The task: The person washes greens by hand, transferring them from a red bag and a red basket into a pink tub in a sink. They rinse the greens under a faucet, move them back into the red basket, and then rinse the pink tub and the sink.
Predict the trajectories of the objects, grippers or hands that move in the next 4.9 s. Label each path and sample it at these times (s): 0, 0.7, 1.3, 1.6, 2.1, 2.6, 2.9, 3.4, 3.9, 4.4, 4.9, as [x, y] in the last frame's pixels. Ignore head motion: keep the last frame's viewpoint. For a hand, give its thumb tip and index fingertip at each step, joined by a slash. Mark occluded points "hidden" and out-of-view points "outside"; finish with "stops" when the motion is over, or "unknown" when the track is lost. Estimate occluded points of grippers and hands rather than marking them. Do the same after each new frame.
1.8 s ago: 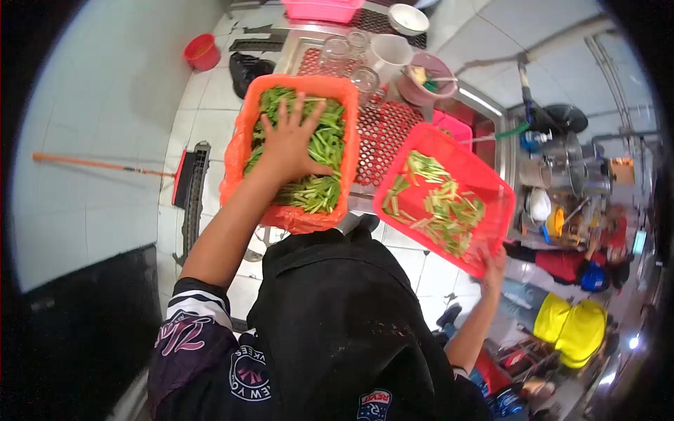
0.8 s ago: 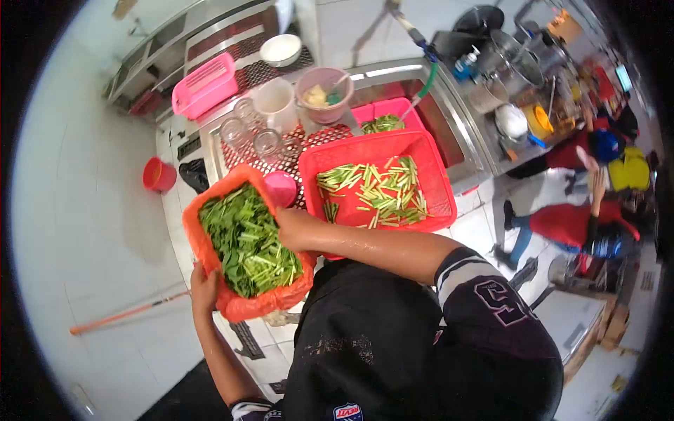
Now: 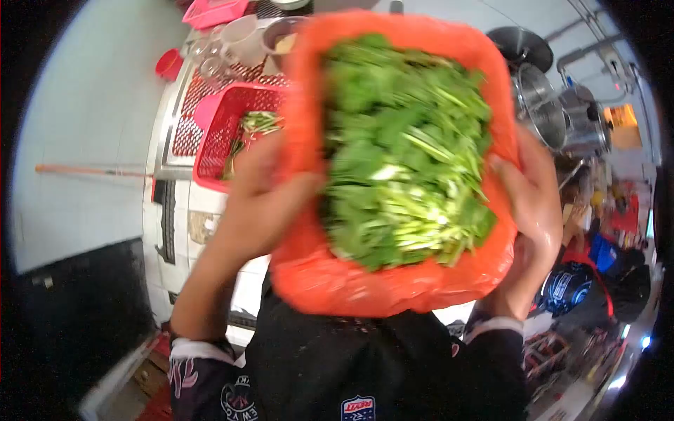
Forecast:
container lined with an orange-red plastic bag: [398, 163] [433, 193] [418, 173] [412, 164] [413, 164] [415, 167] [416, 165] [421, 165] [409, 172] [417, 171] [418, 165]
handful of chopped greens: hidden hidden [410, 151] [418, 147] [466, 113] hidden hidden hidden hidden hidden hidden
handful of chopped greens: hidden hidden hidden hidden hidden hidden [408, 137] [415, 147] [434, 133] [393, 83] [364, 103]
left hand: [306, 181]/[307, 141] [396, 207]/[401, 197] [393, 190]/[396, 180] [392, 181]/[390, 174] [394, 186]/[389, 177] [396, 194]/[387, 185] [395, 194]/[388, 182] [395, 192]/[386, 183] [394, 189]/[385, 180] [397, 203]/[387, 190] [396, 194]/[387, 182]
right hand: [496, 159]/[489, 121] [456, 197]/[466, 159] [407, 168]/[414, 140] [422, 154]/[421, 137] [465, 108]/[461, 95] [402, 91]/[406, 90] [402, 168]/[405, 137] [400, 168]/[401, 145] [442, 159]/[441, 141] [396, 80]/[397, 83] [428, 161]/[430, 138]

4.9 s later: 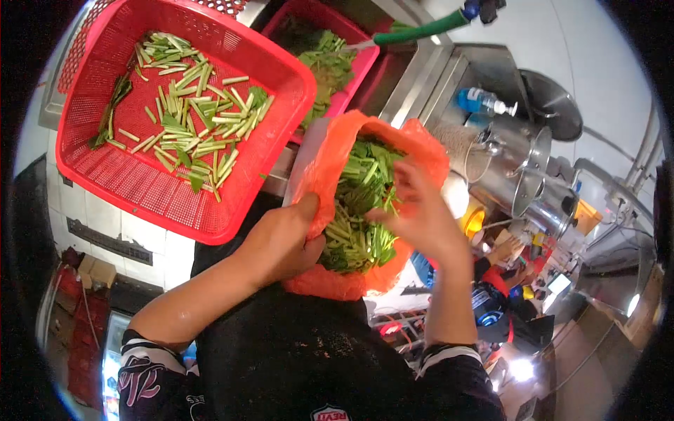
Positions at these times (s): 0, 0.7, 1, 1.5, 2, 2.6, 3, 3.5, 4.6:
container lined with an orange-red plastic bag: [363, 205] [360, 212] [356, 215] [347, 220] [351, 216] [367, 206] [375, 211] [368, 214] [359, 208]
handful of chopped greens: hidden [365, 163] [371, 162] [414, 203] outside [332, 70] [332, 70] hidden hidden
handful of chopped green stalks: hidden hidden hidden hidden hidden [353, 223] [339, 224] [357, 219] [309, 46]
left hand: [315, 237]/[308, 213] [312, 239]/[308, 218] [317, 236]/[308, 212] [314, 241]/[306, 218] [317, 251]/[305, 227] [317, 232]/[311, 205] [316, 234]/[314, 203] [317, 232]/[310, 210] [320, 238]/[314, 214]
right hand: [381, 205]/[400, 166] [343, 177]/[363, 153] [359, 181]/[373, 155] [405, 221]/[416, 191] [319, 29]/[345, 12] [354, 237]/[370, 187] [339, 242]/[347, 194] [367, 228]/[366, 197] [357, 40]/[368, 35]

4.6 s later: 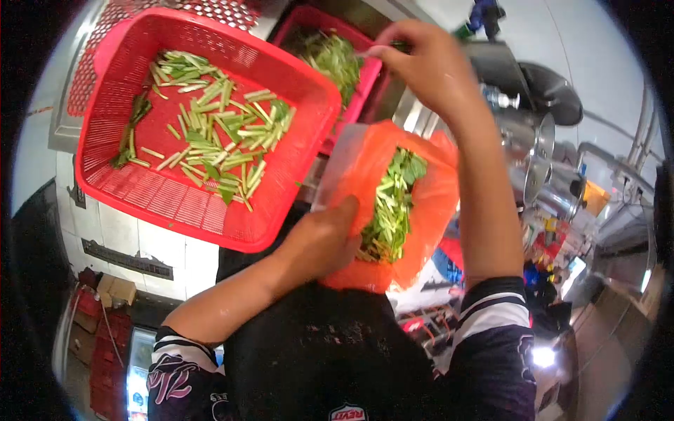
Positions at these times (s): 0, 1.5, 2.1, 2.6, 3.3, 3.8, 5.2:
container lined with an orange-red plastic bag: [388, 205] [386, 209] [397, 203] [465, 223] hidden hidden hidden
handful of chopped greens: hidden [314, 43] [347, 75] hidden hidden hidden hidden
large bunch of leafy greens and stalks: hidden hidden hidden hidden [326, 48] [326, 48] [321, 68]
left hand: [354, 236]/[347, 214] [358, 240]/[349, 219] [381, 238]/[370, 229] outside unknown
right hand: [375, 54]/[383, 48] [336, 56]/[338, 21] [458, 216]/[464, 210] [534, 256]/[527, 243] [494, 6]/[498, 37] outside [315, 71]/[331, 53]

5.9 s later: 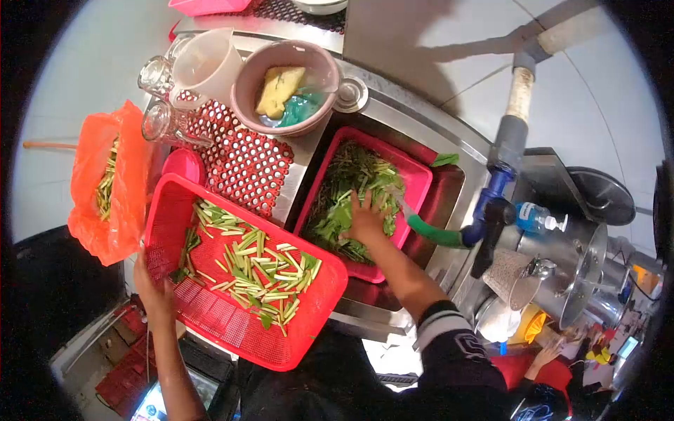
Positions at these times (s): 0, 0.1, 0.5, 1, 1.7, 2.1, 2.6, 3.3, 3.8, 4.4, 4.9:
red perforated plastic basket: [244, 270] [243, 270] [247, 276] [243, 278] [241, 279] [261, 279] stops
large bunch of leafy greens and stalks: [356, 200] [356, 200] [349, 204] [360, 200] [352, 209] [356, 215] [391, 224] [380, 201] [371, 205] [380, 203] [378, 203]
left hand: [159, 271]/[143, 247] [153, 271]/[141, 248] [150, 272]/[141, 256] [151, 273]/[140, 257] [146, 268]/[133, 254] [372, 192]/[385, 173] [368, 172]/[374, 155] [350, 197]/[350, 195] [346, 190]/[347, 190] [378, 201]/[369, 194] [371, 161]/[367, 159]
right hand: [347, 227]/[363, 191] [348, 219]/[361, 186] [346, 197]/[361, 165] [340, 234]/[345, 207] [355, 207]/[378, 191] [348, 192]/[374, 168] [376, 199]/[396, 173] [374, 207]/[385, 195] [372, 219]/[388, 211] [364, 209]/[386, 208] [383, 187]/[410, 181]

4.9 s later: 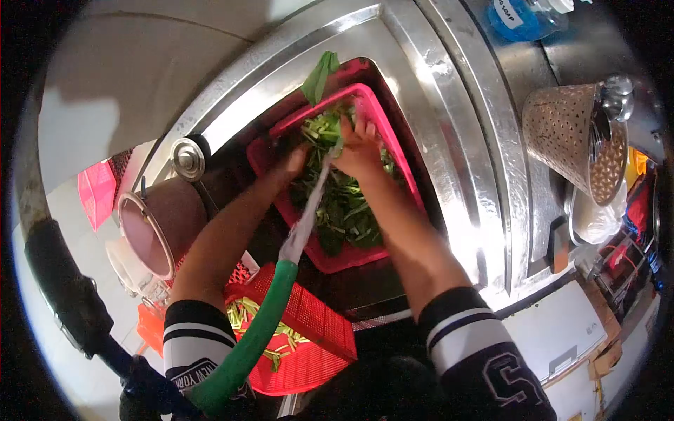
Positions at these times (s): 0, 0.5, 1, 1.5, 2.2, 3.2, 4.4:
large bunch of leafy greens and stalks: [339, 174] [347, 177] [345, 171] [352, 171] [351, 160] [345, 162] [349, 169]
left hand: [306, 134]/[306, 132] [320, 161]/[324, 152] [326, 172]/[329, 158] [329, 164]/[329, 160] [321, 164]/[323, 165] [331, 148]/[326, 145] [329, 153]/[335, 154]
right hand: [333, 149]/[349, 115] [348, 197]/[351, 179] [373, 186]/[385, 173] [360, 231]/[366, 215] [333, 220]/[340, 204] [328, 171]/[339, 153] [331, 184]/[358, 157]

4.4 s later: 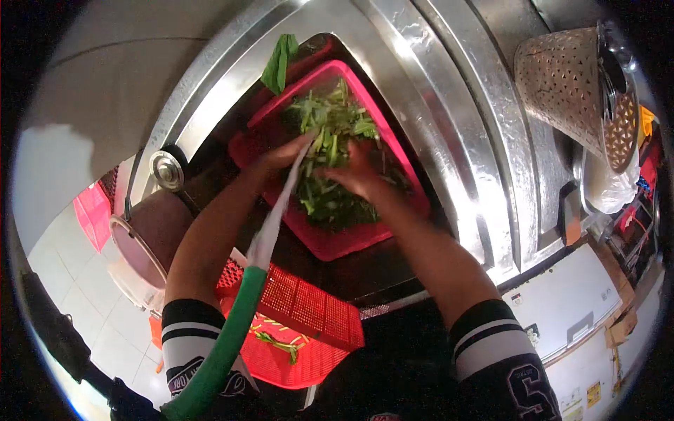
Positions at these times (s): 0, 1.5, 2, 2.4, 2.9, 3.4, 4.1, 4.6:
red perforated plastic basket: [293, 332] [293, 332] [293, 332] [293, 332] [293, 332] [270, 341] [273, 320] [275, 321]
large bunch of leafy greens and stalks: [335, 153] [321, 154] [335, 190] [355, 253] [235, 359] [273, 319] stops
left hand: [313, 139]/[321, 139] [314, 133]/[323, 155] [328, 199]/[348, 201] [319, 311]/[352, 283] [226, 408]/[232, 385] [255, 367]/[246, 359] [270, 372]/[240, 360] [281, 384]/[257, 377]
right hand: [316, 172]/[343, 139] [310, 168]/[332, 144] [341, 228]/[338, 202] [359, 327]/[353, 292] [251, 418]/[214, 397] [286, 387]/[282, 376] [393, 311]/[388, 302] [376, 130]/[377, 121]

